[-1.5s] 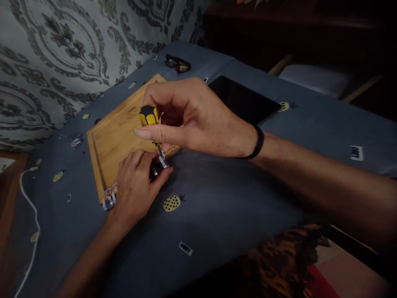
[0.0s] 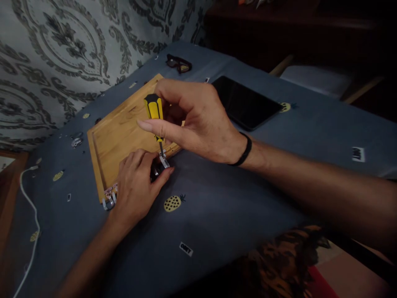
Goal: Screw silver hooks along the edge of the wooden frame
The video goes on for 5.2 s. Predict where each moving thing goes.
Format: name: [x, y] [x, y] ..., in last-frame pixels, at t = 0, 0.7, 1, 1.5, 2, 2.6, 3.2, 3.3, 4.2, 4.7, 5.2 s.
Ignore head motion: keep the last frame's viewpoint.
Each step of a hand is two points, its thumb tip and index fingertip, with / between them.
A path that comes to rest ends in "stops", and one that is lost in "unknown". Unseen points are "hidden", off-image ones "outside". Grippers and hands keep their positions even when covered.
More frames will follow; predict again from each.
yellow and black screwdriver: [156, 117] [151, 126] [150, 129] [155, 109] [155, 113] [149, 121] [154, 112] [161, 90] [151, 115] [149, 117] [149, 124]
right hand: [124, 124]/[161, 122] [133, 131]/[160, 138] [120, 137]/[166, 135] [128, 118]/[162, 125] [134, 128]/[157, 128] [138, 134]/[150, 132] [141, 119]/[160, 121] [140, 107]/[165, 111] [144, 120]/[161, 126] [141, 127]/[152, 130] [134, 133]/[157, 137]

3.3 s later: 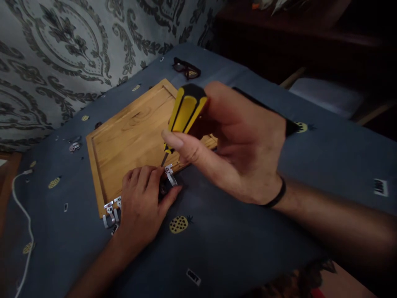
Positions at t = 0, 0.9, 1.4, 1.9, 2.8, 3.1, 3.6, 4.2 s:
yellow and black screwdriver: [182, 121] [166, 143] [163, 145] [165, 156] [168, 146] [161, 156] [148, 153] [106, 190]
right hand: [157, 140]/[184, 143] [158, 149]/[177, 155] [155, 158]/[165, 159] [148, 169]/[172, 168] [152, 158]/[176, 160] [146, 166]/[171, 167] [130, 163]/[124, 149] unknown

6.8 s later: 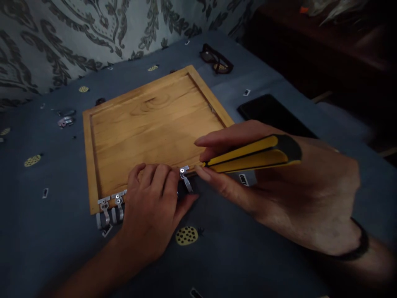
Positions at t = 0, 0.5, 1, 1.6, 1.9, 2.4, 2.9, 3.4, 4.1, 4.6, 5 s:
yellow and black screwdriver: [245, 156] [232, 162] [273, 131] [196, 171] [190, 167] [183, 176] hidden [109, 235] [166, 185] [168, 182] [169, 182]
left hand: [189, 184]/[178, 176] [190, 185]/[178, 176] [190, 187]/[177, 176] [189, 187]/[176, 174] [186, 190]/[174, 178] [184, 202]/[199, 194] unknown
right hand: [197, 166]/[197, 150] [189, 175]/[193, 156] [204, 147]/[212, 138] [190, 170]/[171, 160] [188, 169]/[170, 156] [174, 171]/[170, 156] [164, 176]/[160, 151] unknown

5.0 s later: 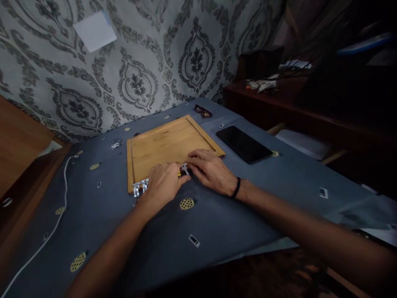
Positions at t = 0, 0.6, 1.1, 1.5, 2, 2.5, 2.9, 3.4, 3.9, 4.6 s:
yellow and black screwdriver: [177, 174] [170, 171] [142, 143] [169, 143] [175, 144] [178, 144] [178, 146] [181, 147] [182, 142] [183, 144]
left hand: [187, 176]/[179, 172] [183, 171]/[174, 162] [161, 115]/[169, 129] [172, 99]/[185, 129] [180, 114]/[189, 135] [182, 114]/[191, 135] [182, 115]/[191, 135] [187, 121]/[196, 133] [192, 123]/[202, 137] [188, 131]/[191, 133]
right hand: [190, 166]/[184, 165] [189, 175]/[186, 170] [186, 181]/[187, 172] stops

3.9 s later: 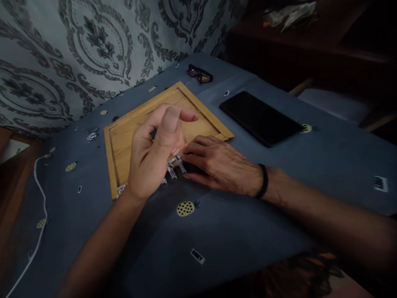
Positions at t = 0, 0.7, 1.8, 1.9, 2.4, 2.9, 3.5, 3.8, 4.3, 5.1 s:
yellow and black screwdriver: [161, 141] [167, 137] [164, 129] [164, 130] [164, 132] [165, 137] [161, 131] [163, 131] [163, 131] [150, 123]
left hand: [174, 98]/[200, 122] [171, 114]/[179, 115] [181, 129]/[170, 135] [182, 130]/[169, 137] [182, 126]/[157, 141] [170, 140]/[179, 126] [174, 132]/[159, 140] [176, 130]/[157, 140] [175, 131]/[159, 139] [167, 124]/[143, 140]

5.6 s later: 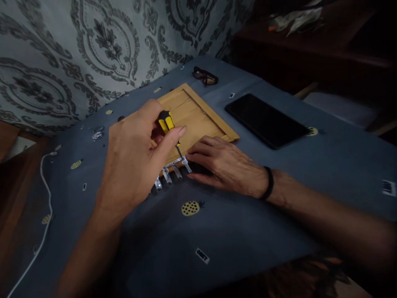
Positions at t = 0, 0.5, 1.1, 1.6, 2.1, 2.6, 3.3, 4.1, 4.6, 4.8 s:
yellow and black screwdriver: [168, 127] [173, 129] [169, 128] [171, 131] [172, 130] [170, 131] [176, 140] [163, 133] [166, 136] [166, 137]
left hand: [183, 127]/[165, 139] [185, 129]/[171, 138] [182, 130]/[180, 124] [172, 134]/[181, 122] [179, 135]/[182, 128] [182, 128]/[172, 134] [176, 142]/[182, 143] [172, 134]/[168, 135] [169, 138]/[168, 137] [168, 140]/[168, 140]

